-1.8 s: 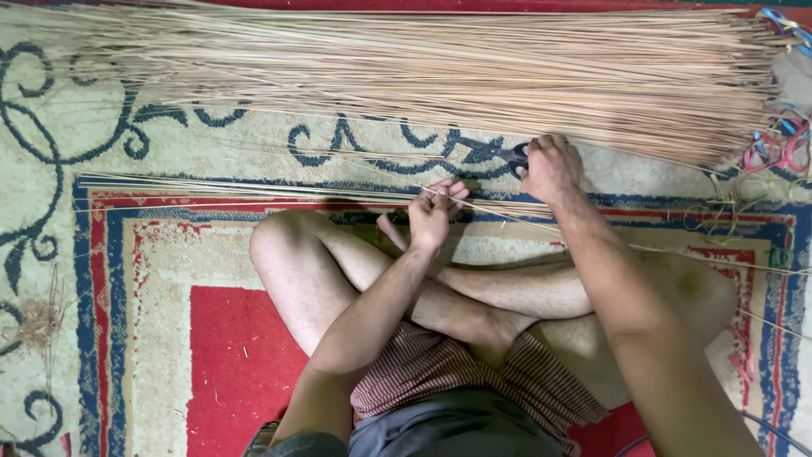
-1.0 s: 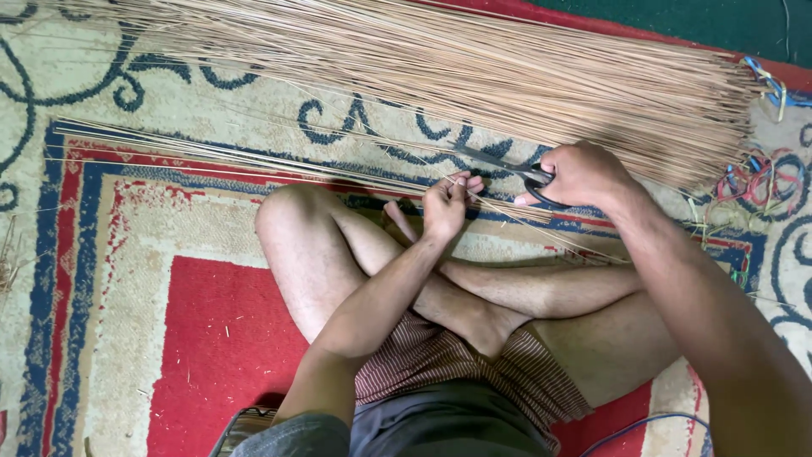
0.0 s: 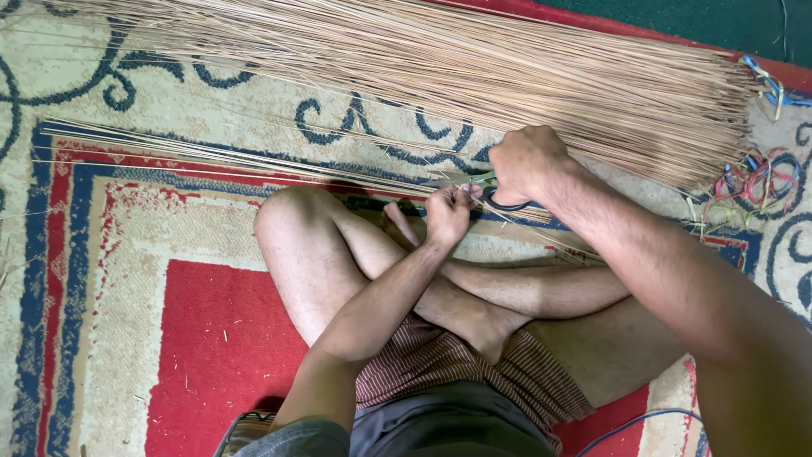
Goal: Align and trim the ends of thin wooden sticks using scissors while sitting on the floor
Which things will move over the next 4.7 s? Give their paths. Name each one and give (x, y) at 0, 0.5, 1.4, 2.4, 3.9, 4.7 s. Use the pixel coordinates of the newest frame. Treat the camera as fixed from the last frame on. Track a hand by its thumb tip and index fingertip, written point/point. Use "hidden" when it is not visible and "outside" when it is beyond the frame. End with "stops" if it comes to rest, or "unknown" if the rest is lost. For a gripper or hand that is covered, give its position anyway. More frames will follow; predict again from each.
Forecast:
black-handled scissors: (486, 182) (481, 181) (483, 186) (504, 153) (512, 152) (512, 152)
small bunch of thin wooden sticks: (552, 237) (545, 239) (545, 239) (560, 234) (566, 230) (485, 185)
left hand: (467, 181)/(477, 192) (461, 186)/(470, 188) (470, 186)/(479, 194) (456, 181)/(466, 175) (472, 216)/(482, 212) (441, 182)/(448, 177)
right hand: (504, 191)/(508, 175) (496, 188)/(502, 169) (506, 189)/(506, 175) (530, 174)/(535, 163) (516, 228)/(517, 228) (539, 208)/(538, 203)

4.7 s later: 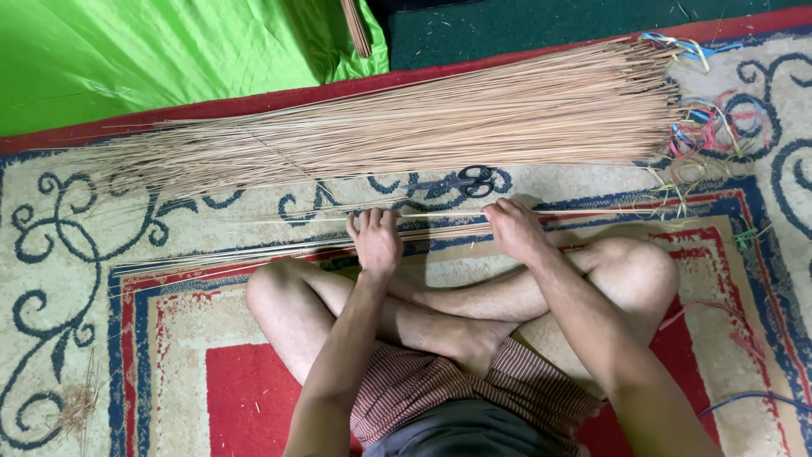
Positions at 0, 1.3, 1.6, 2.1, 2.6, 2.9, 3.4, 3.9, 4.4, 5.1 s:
small bunch of thin wooden sticks: (431, 215) (342, 228) (324, 220) (329, 235) (331, 238) (329, 239) (329, 240) (329, 240) (330, 239) (317, 243)
left hand: (390, 224)/(395, 218) (414, 225)/(414, 226) (391, 214)/(388, 214) (395, 222)/(391, 223) (395, 229)/(392, 228) (394, 229)/(387, 230) (396, 233)/(386, 232) (396, 233)/(385, 228) (394, 232)/(388, 229) (374, 215)/(370, 215)
right hand: (489, 219)/(489, 216) (486, 229)/(487, 232) (517, 211)/(511, 206) (523, 214)/(521, 206) (519, 225)/(514, 218) (519, 225)/(514, 219) (516, 223)/(512, 219) (522, 218)/(517, 213) (521, 219)/(517, 218) (509, 211)/(508, 216)

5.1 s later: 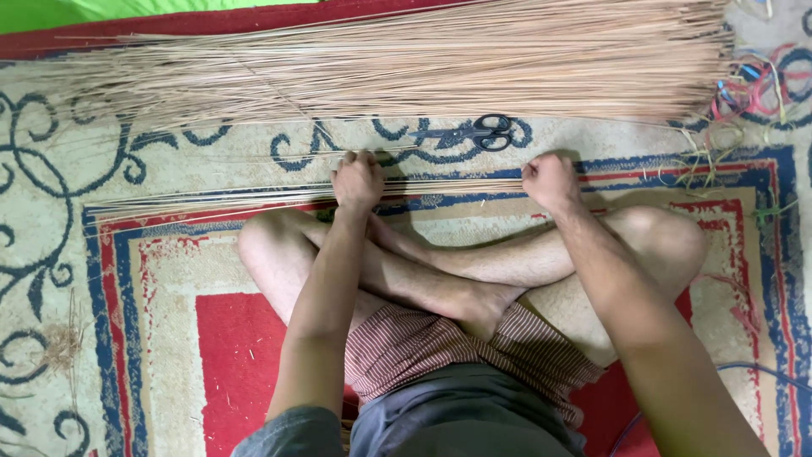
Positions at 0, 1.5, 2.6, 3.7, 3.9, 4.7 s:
small bunch of thin wooden sticks: hidden hidden (365, 114) (443, 191) (438, 193) (330, 192)
left hand: (376, 166)/(372, 166) (353, 129)/(355, 125) (351, 127)/(342, 120) (432, 203)/(429, 197) (436, 208)/(433, 209) (425, 199)/(424, 197)
right hand: (525, 170)/(523, 176) (387, 152)/(389, 145) (405, 120)/(403, 114) (489, 197)/(492, 195) (460, 207)/(464, 206) (455, 199)/(461, 201)

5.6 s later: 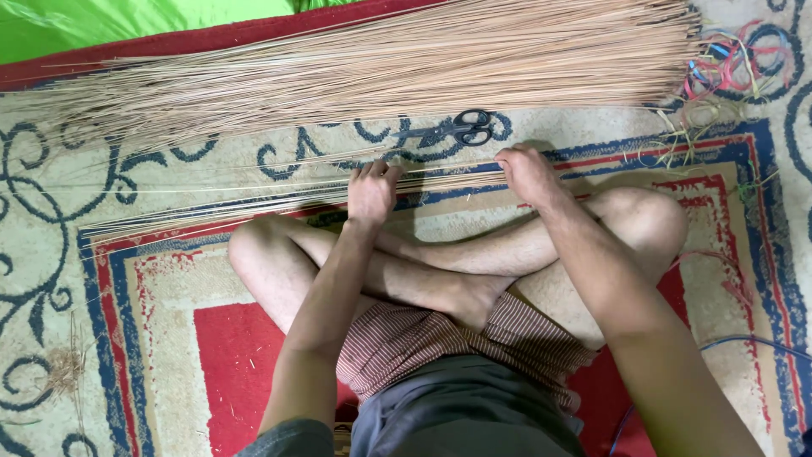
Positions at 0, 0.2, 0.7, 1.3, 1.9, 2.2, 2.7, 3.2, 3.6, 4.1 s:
small bunch of thin wooden sticks: (302, 183) (304, 187) (310, 186) (309, 184) (320, 188) (321, 193) (322, 185) (319, 183) (325, 184) (383, 172)
left hand: (394, 176)/(398, 176) (403, 176)/(403, 178) (406, 175)/(408, 174) (407, 177)/(409, 174) (398, 167)/(401, 163) (404, 172)/(406, 170) (410, 168)/(412, 170) (415, 165)/(413, 171) (447, 182)/(447, 184) (413, 174)/(410, 177)
right hand: (500, 164)/(496, 166) (505, 166)/(502, 168) (508, 172)/(500, 165) (510, 174)/(504, 175) (525, 153)/(521, 138) (527, 137)/(533, 123) (537, 134)/(548, 119) (539, 134)/(550, 120) (489, 171)/(478, 158) (527, 165)/(521, 167)

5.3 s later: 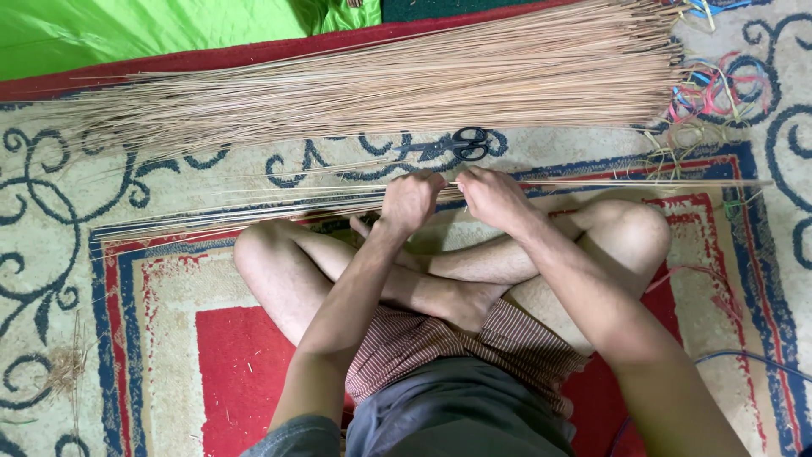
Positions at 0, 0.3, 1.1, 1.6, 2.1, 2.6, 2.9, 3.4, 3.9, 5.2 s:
black-handled scissors: (450, 146) (450, 146) (450, 146) (450, 146) (450, 146) (450, 146) (445, 146) (456, 146) (434, 162) (418, 165)
small bunch of thin wooden sticks: (488, 183) (547, 171) (594, 182) (570, 194) (575, 193) (535, 205) (492, 205) (500, 201) (495, 204) (493, 208)
left hand: (440, 187)/(434, 191) (410, 181)/(406, 184) (407, 188)/(405, 190) (425, 188)/(425, 193) (427, 186)/(420, 190) (407, 177)/(414, 166) (412, 182)/(418, 170) (415, 178)/(421, 165) (420, 176)/(430, 176) (428, 180)/(436, 172)
right hand: (469, 190)/(465, 189) (512, 180)/(509, 181) (516, 183)/(508, 187) (457, 189)/(451, 192) (455, 176)/(453, 182) (449, 174)/(444, 176) (465, 156)/(463, 138) (481, 151)/(481, 142) (451, 162)/(459, 152) (430, 162)/(437, 150)

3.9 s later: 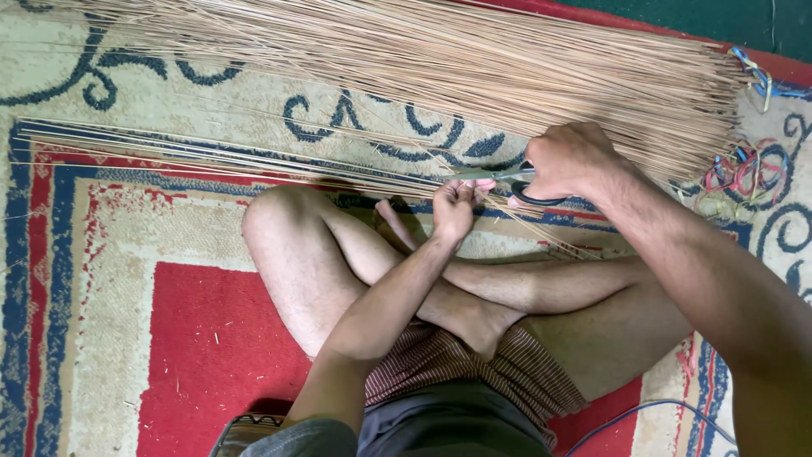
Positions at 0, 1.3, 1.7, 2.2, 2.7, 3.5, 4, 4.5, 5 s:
black-handled scissors: (507, 176) (488, 174) (493, 144) (503, 149) (512, 151) stops
small bunch of thin wooden sticks: (546, 235) (537, 236) (546, 234) (559, 235) (602, 243) (575, 218) (550, 215) (487, 201) (422, 182)
left hand: (471, 178)/(482, 182) (475, 184)/(485, 178) (469, 180)/(480, 169) (456, 176)/(466, 164) (408, 148)/(415, 135) (437, 177)/(439, 178) (477, 209)/(482, 211) (466, 205)/(464, 205) (435, 188)/(430, 186)
right hand: (538, 188)/(541, 176) (507, 177)/(513, 163) (521, 161)/(528, 151) (523, 161)/(523, 155) (524, 207)/(523, 219) (553, 220)/(548, 219) (515, 216)/(512, 216) (531, 220)/(530, 220) (549, 222)/(552, 222)

